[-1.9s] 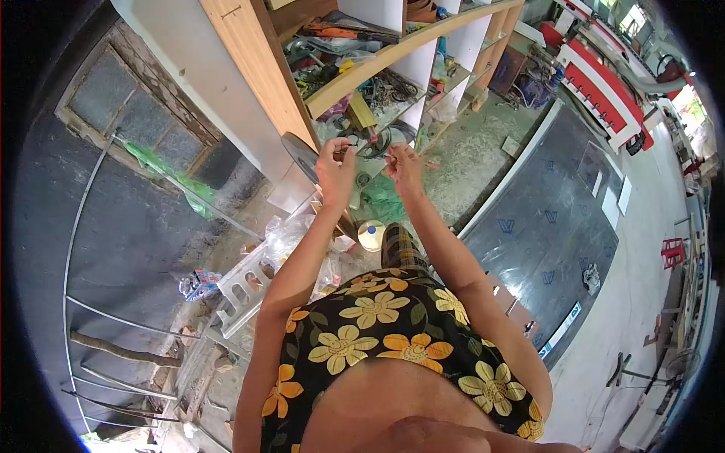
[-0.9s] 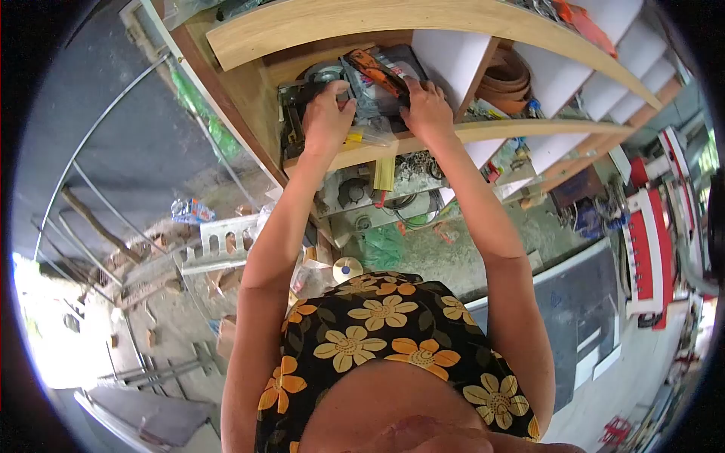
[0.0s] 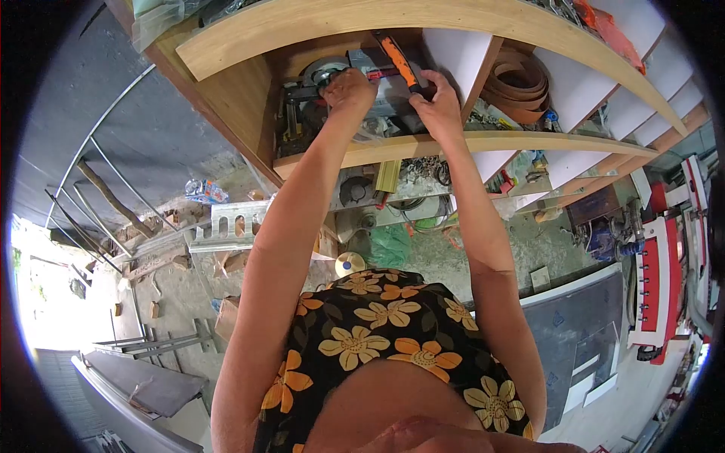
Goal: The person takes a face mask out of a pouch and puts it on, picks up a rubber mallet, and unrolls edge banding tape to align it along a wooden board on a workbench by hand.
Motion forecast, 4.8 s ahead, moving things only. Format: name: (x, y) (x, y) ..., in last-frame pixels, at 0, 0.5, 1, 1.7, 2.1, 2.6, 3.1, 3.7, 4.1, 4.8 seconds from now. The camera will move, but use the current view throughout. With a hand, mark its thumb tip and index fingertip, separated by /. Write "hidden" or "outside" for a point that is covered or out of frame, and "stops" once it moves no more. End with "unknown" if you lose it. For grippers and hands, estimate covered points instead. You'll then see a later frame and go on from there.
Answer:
grey plastic mask pouch: (378, 82) (343, 68) (314, 70) (332, 86) (334, 82) (336, 90) (346, 86) (312, 106) (309, 113) (309, 120)
orange and black tool: (401, 65) (404, 63) (391, 72) (364, 88) stops
left hand: (376, 86)/(353, 84) (303, 45)/(297, 47) (270, 64)/(268, 56) (289, 84)/(292, 76) (293, 79)/(297, 70) (301, 88)/(273, 77) (330, 92)/(320, 74) (300, 97)/(311, 104) (295, 110)/(305, 116) (319, 133)/(325, 136)
right hand: (416, 94)/(428, 71) (417, 92)/(428, 71) (409, 102)/(419, 80) (394, 64)/(405, 48) (386, 44)/(392, 34) (395, 70)/(401, 72) (397, 73)/(402, 77) (352, 140)/(351, 126) (347, 130)/(352, 115) (346, 127)/(353, 119)

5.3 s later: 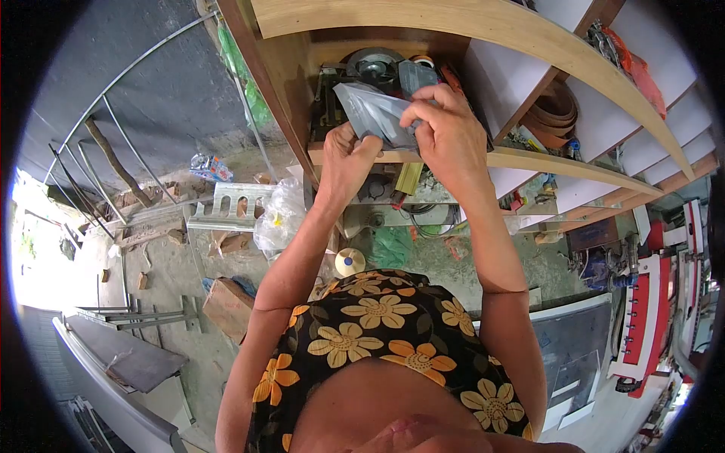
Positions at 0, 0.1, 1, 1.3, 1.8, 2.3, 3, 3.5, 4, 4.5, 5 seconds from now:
grey plastic mask pouch: (374, 113) (377, 113) (383, 112) (388, 107) (384, 97) (425, 89) stops
white face mask: hidden hidden hidden (405, 108) (464, 86) (488, 115) (412, 162) (403, 190) (414, 146) (406, 151) (409, 155)
left hand: (373, 138)/(383, 141) (372, 138)/(381, 142) (381, 138)/(392, 133) (386, 129)/(392, 129) (383, 99)/(389, 102) (429, 33)/(436, 36) (398, 132)/(410, 129) (388, 193)/(402, 195) (292, 147)/(317, 137) (337, 159)/(333, 146) (333, 152)/(331, 150)
right hand: (420, 124)/(414, 122) (422, 127)/(410, 125) (411, 126)/(414, 121) (427, 105)/(430, 101) (529, 90)/(523, 93) (541, 128)/(534, 133) (451, 178)/(444, 164) (418, 158)/(409, 158) (510, 141)/(509, 144) (512, 145)/(507, 150) (531, 163)/(525, 165)

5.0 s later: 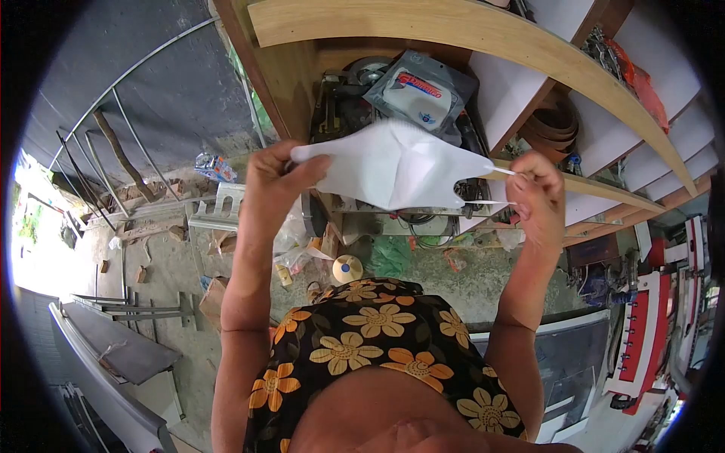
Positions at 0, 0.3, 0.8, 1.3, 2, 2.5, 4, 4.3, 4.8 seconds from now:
white face mask: (397, 165) (418, 196) (444, 391) (429, 407) (444, 390) hidden hidden hidden hidden
left hand: (324, 160)/(323, 157) (314, 180)/(304, 188) outside/(193, 441) unknown
right hand: (521, 176)/(515, 178) (585, 226)/(577, 222) (611, 428)/(597, 433) unknown

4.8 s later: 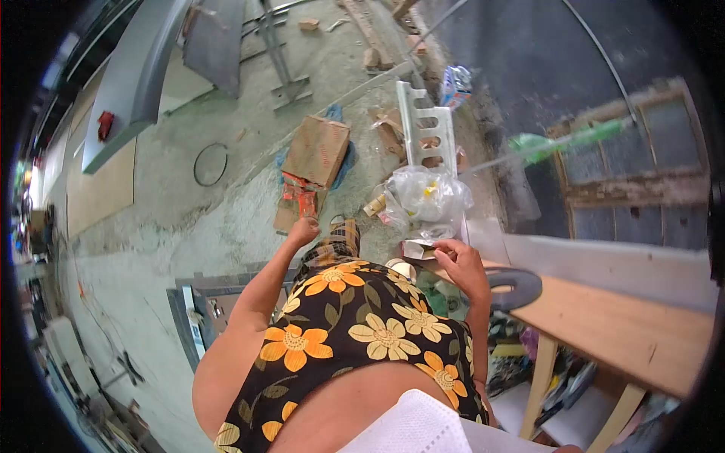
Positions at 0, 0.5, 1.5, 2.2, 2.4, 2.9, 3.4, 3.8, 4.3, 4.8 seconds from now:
left hand: (318, 228)/(317, 225) (275, 244)/(275, 244) (281, 312)/(281, 311) (197, 292)/(201, 293) (187, 269)/(191, 270) (174, 229)/(178, 230) (158, 251)/(162, 253) (150, 295)/(154, 295) (99, 287)/(101, 285) (60, 214)/(62, 214)
right hand: (439, 254)/(439, 246) (373, 193)/(373, 188) (340, 192)/(341, 189) (236, 192)/(240, 190) (245, 191)/(252, 188) (228, 157)/(234, 158) (187, 174)/(192, 174) (132, 197)/(136, 196) (82, 231)/(86, 230) (59, 194)/(62, 196)

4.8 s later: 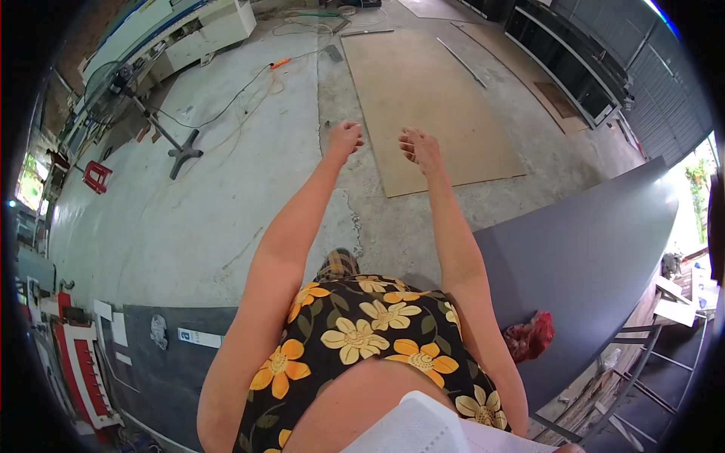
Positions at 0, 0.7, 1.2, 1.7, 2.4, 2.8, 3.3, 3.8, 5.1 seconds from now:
left hand: (358, 127)/(358, 128) (370, 88)/(372, 91) (334, 94)/(335, 97) (323, 98)/(323, 101) (273, 95)/(277, 98) (241, 117)/(243, 120) (212, 127)/(215, 129) (194, 106)/(197, 108) (151, 104)/(154, 105)
right hand: (408, 130)/(402, 133) (404, 93)/(401, 96) (375, 87)/(371, 93) (353, 81)/(350, 87) (299, 79)/(298, 84) (256, 88)/(256, 93) (220, 92)/(221, 96) (206, 82)/(206, 86) (152, 88)/(153, 92)

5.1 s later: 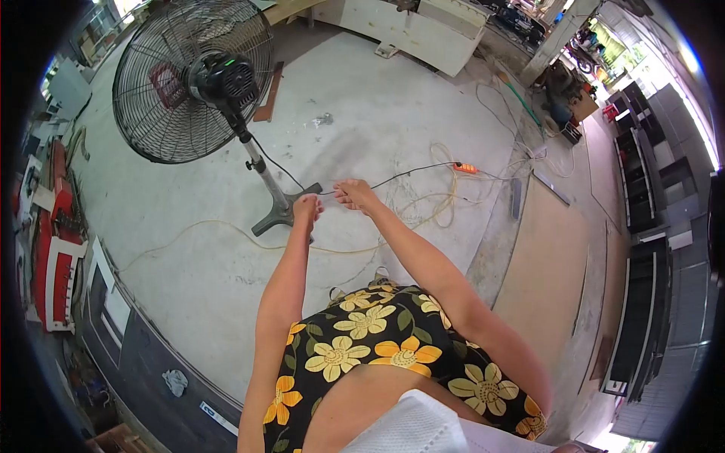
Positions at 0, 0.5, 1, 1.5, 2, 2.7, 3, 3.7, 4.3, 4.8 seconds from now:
left hand: (315, 194)/(317, 195) (327, 171)/(327, 172) (363, 118)/(362, 121) (364, 61)/(366, 64) outside outside outside outside outside outside/(273, 1)
right hand: (338, 183)/(334, 188) (354, 164)/(351, 168) (395, 106)/(389, 111) (380, 57)/(378, 60) outside outside outside outside outside outside

